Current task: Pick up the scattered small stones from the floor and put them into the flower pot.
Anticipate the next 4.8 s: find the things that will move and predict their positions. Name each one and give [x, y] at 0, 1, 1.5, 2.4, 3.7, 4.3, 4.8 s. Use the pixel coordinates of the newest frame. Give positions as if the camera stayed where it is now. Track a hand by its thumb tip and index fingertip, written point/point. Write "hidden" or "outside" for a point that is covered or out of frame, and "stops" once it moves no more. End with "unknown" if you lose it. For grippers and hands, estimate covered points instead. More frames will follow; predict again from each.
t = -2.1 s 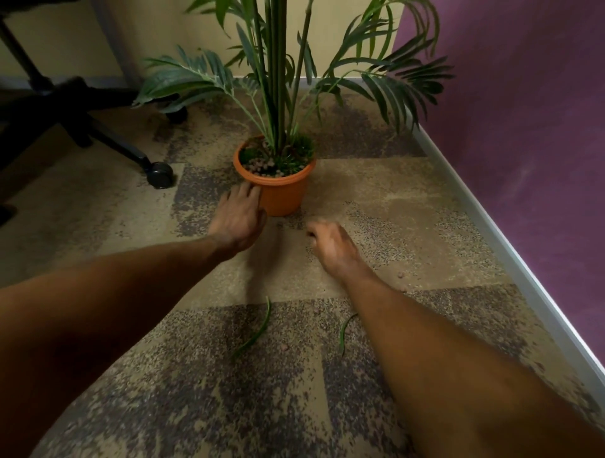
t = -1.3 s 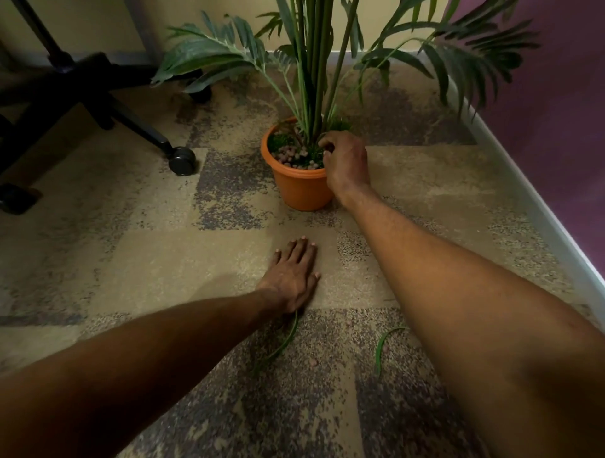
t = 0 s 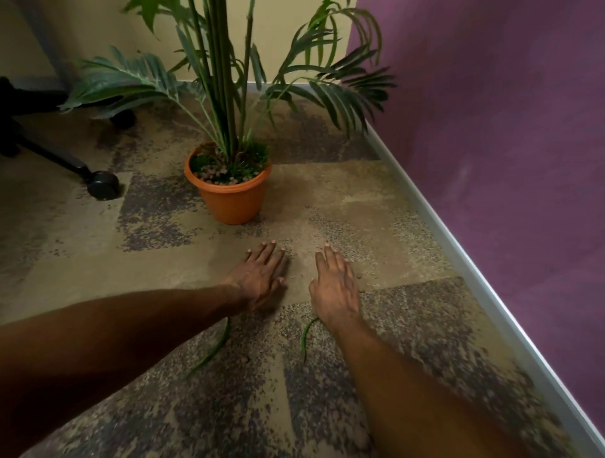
small brown stone: [359, 276] [366, 285] [369, 289] [328, 272] [251, 166] hidden hidden
left hand: [286, 276]/[284, 246] [339, 326]/[356, 309] [323, 309]/[340, 298] [278, 308]/[275, 316] [196, 183]/[197, 160] [204, 214]/[202, 179] [219, 262]/[221, 224]
right hand: [316, 278]/[323, 248] [358, 293]/[355, 275] [372, 293]/[365, 291] [330, 276]/[321, 277] [260, 168]/[257, 159] [261, 173]/[255, 155] [261, 262]/[268, 232]

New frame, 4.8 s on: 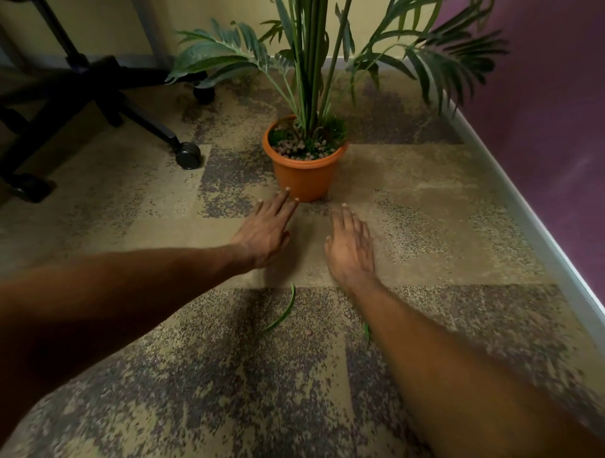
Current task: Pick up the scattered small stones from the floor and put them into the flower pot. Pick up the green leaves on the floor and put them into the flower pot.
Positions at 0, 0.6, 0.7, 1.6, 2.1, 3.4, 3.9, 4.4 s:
long green leaf: [285, 314] [285, 314] [287, 311] [308, 294] [321, 261] [279, 145] [285, 138] [293, 143]
short green leaf: [367, 332] hidden hidden [347, 277] [324, 265] [283, 148] [289, 140] [300, 147]
left hand: [288, 236]/[293, 198] [307, 284]/[307, 262] [299, 288]/[305, 273] [312, 278]/[311, 269] [316, 243]/[320, 246] [266, 194]/[276, 194] [267, 194]/[274, 193] [275, 170]/[271, 158]
right hand: [328, 240]/[338, 211] [343, 300]/[359, 272] [348, 307]/[362, 285] [350, 285]/[356, 273] [331, 262]/[333, 255] [290, 152]/[289, 146] [304, 143]/[302, 134] [302, 150]/[309, 129]

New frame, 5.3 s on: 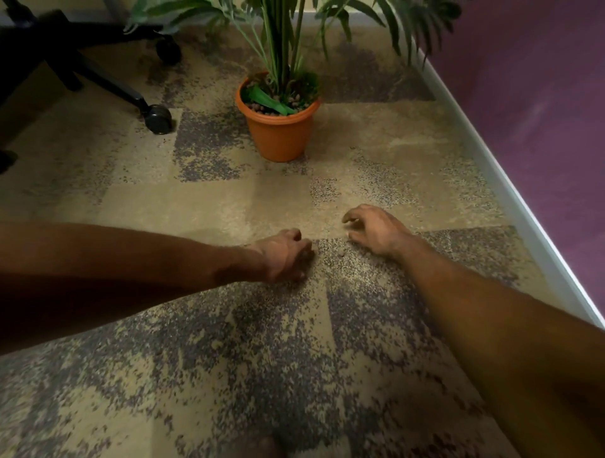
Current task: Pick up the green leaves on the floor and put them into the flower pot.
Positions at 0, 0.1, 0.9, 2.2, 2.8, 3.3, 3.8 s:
small reddish stone: hidden hidden [339, 241] [311, 132] hidden hidden hidden
left hand: [302, 271]/[307, 246] [303, 280]/[309, 263] [330, 241]/[332, 241] [291, 216]/[283, 191] [298, 223]/[292, 199] [298, 221]/[292, 197] [298, 214]/[286, 184]
right hand: [349, 237]/[344, 223] [347, 246]/[344, 232] [349, 234]/[346, 236] [314, 134]/[310, 130] [298, 91]/[291, 91] [296, 89]/[283, 93] [310, 124]/[306, 107]

